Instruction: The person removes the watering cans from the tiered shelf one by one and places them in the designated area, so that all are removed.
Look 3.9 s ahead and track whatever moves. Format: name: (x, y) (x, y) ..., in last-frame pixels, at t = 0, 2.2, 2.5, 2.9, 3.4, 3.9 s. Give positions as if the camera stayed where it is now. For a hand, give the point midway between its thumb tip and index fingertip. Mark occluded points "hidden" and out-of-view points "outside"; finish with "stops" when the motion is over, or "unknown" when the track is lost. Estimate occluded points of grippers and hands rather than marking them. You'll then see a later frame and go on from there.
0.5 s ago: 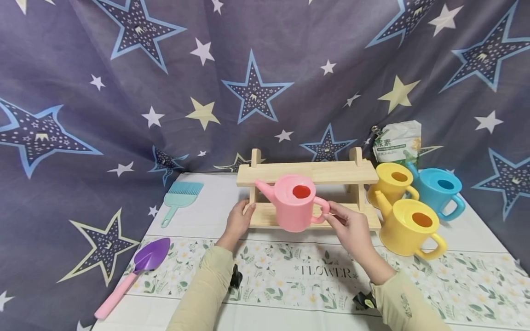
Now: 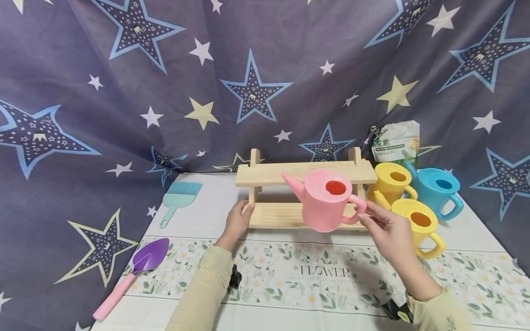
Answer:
pink watering can: (325, 201) hidden (480, 218) (472, 227) (463, 234) hidden

